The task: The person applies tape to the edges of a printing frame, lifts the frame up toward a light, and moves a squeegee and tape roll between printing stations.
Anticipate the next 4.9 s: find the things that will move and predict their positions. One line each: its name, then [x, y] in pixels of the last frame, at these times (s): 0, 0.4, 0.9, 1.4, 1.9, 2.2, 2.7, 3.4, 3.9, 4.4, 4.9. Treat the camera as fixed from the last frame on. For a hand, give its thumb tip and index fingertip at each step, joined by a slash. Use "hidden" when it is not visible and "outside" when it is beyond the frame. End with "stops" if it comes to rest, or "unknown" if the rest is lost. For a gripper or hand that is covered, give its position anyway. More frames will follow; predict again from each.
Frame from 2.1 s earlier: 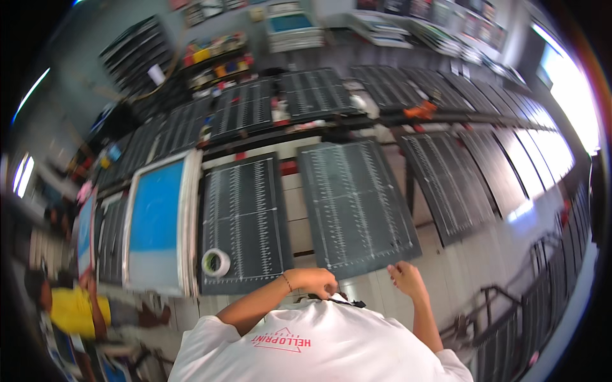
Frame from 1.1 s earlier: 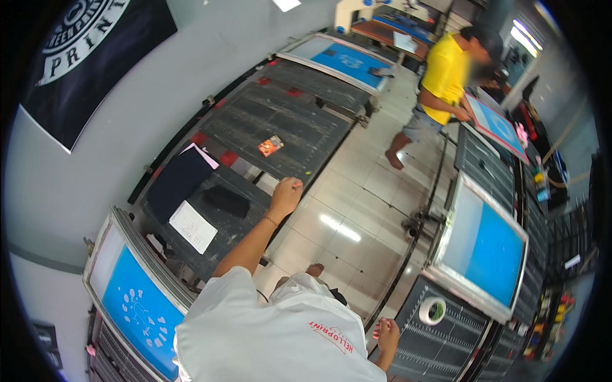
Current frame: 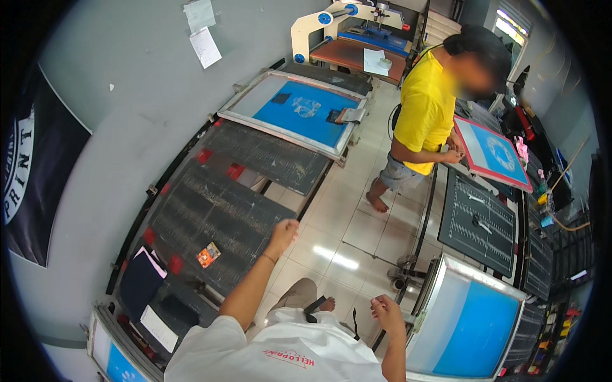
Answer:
aluminium screen frame with blue scooter stencil: [296, 107] [296, 107] [298, 108] [295, 111] [281, 144] [257, 172] [254, 269] outside outside outside outside
left hand: [296, 224]/[298, 225] [280, 147]/[283, 151] [280, 151]/[277, 157] [270, 151]/[272, 158] [236, 189]/[242, 193] [190, 218]/[202, 219] [177, 245]/[187, 242] [351, 349]/[362, 347] outside outside outside
right hand: [372, 301]/[372, 304] [389, 263]/[388, 269] [356, 145]/[348, 156] [355, 151]/[349, 162] [342, 197]/[333, 200] [353, 238]/[333, 244] [365, 309]/[348, 309] outside outside outside outside

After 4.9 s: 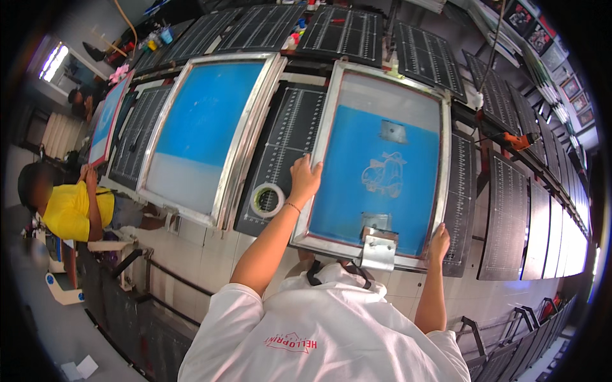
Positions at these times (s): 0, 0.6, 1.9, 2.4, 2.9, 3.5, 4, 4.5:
metal-handled squeegee: [379, 249] [379, 249] [413, 236] [424, 235] [451, 226] [460, 239] [438, 233] [379, 251]
left hand: [318, 163]/[309, 156] [287, 213]/[283, 196] [317, 248]/[310, 235] [317, 249]/[309, 236] [313, 249]/[303, 235] [309, 216]/[295, 205] [311, 217]/[295, 204] [295, 231]/[292, 221]
right hand: [443, 223]/[437, 231] [408, 244]/[415, 238] [411, 253]/[421, 244] [421, 252]/[420, 236] [449, 246]/[443, 221] [455, 254]/[451, 239] [435, 250]/[439, 242] [383, 271]/[381, 257]

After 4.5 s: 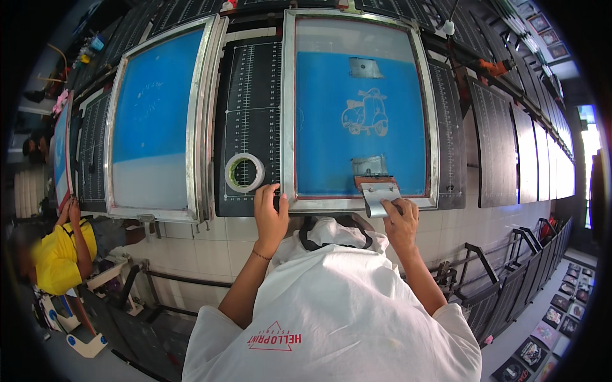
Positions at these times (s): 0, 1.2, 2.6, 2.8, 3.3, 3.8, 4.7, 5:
tape roll with green-printed core: [245, 173] [278, 186] [286, 203] [282, 293] [188, 379] [216, 165] [227, 170] [227, 170]
left hand: [284, 196]/[278, 186] [290, 194]/[288, 179] [302, 200]/[292, 190] [304, 328]/[323, 328] outside [240, 178]/[243, 158] [303, 44]/[302, 47] [292, 44]/[286, 51]
right hand: [389, 215]/[384, 201] [332, 212]/[342, 187] [476, 181]/[474, 178] [553, 229]/[554, 226] [549, 240]/[549, 237] [542, 232]/[543, 228] [503, 118]/[505, 110] [411, 62]/[422, 69]

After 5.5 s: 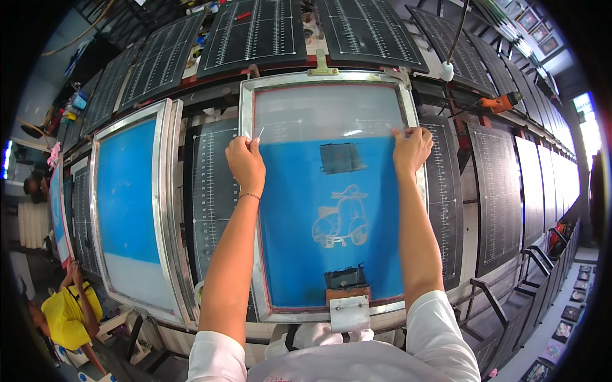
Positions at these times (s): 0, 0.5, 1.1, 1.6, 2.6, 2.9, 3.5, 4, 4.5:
right hand: [395, 131]/[408, 133] [394, 132]/[408, 134] [397, 132]/[408, 134] [402, 134]/[412, 123] [297, 153]/[306, 132] [271, 159]/[276, 136] [380, 144]/[387, 126] [351, 139]/[366, 121] [268, 161]/[266, 135]

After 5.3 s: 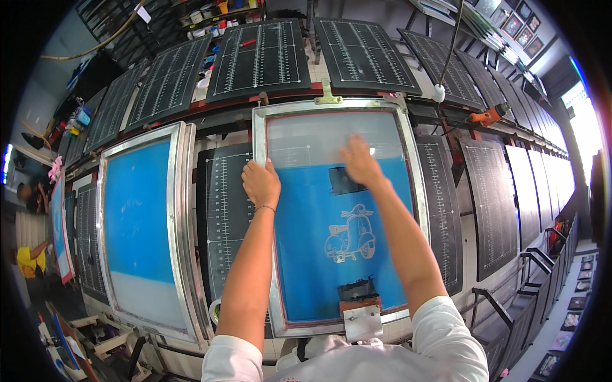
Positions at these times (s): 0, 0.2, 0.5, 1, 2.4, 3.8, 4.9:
aluminium screen frame with blue scooter stencil: [341, 212] [341, 212] [344, 214] [346, 211] [341, 180] stops
tape roll with green-printed core: [215, 312] [215, 312] [215, 312] [215, 312] [227, 315] [229, 297] [289, 296]
left hand: [273, 159]/[259, 164] [272, 159]/[259, 164] [271, 160]/[249, 156] [262, 216]/[254, 218] [236, 329]/[234, 321] [249, 309]/[246, 299] [289, 304]/[291, 284]
right hand: [346, 155]/[355, 138] [387, 150]/[397, 139] [414, 173]/[417, 166] [428, 194]/[419, 203] [368, 253]/[365, 248] [367, 248]/[360, 247] [353, 259]/[355, 258]

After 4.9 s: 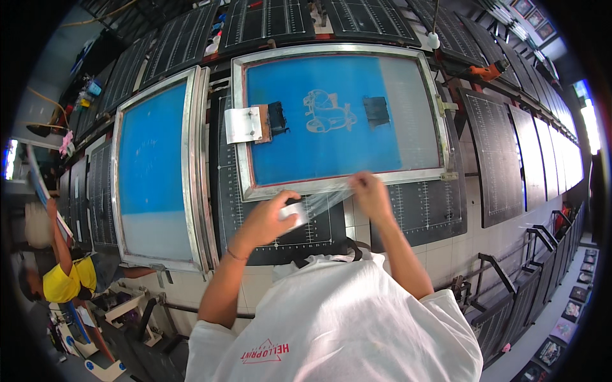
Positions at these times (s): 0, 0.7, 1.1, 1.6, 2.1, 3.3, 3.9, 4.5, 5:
tape roll with green-printed core: [293, 214] [235, 197] [240, 325] [224, 215] [246, 235] stops
left hand: [291, 217]/[293, 197] [241, 195]/[233, 189] outside [229, 234]/[229, 217] [293, 270]/[276, 234] outside [254, 172]/[252, 175] [255, 180]/[253, 181] [255, 183]/[253, 182]
right hand: [354, 179]/[356, 181] [489, 157]/[488, 153] [562, 193]/[561, 189] [562, 205]/[562, 201] [555, 204]/[555, 200] [554, 196]/[555, 190] [430, 157]/[432, 161] [420, 162]/[424, 167] [419, 163]/[424, 166]

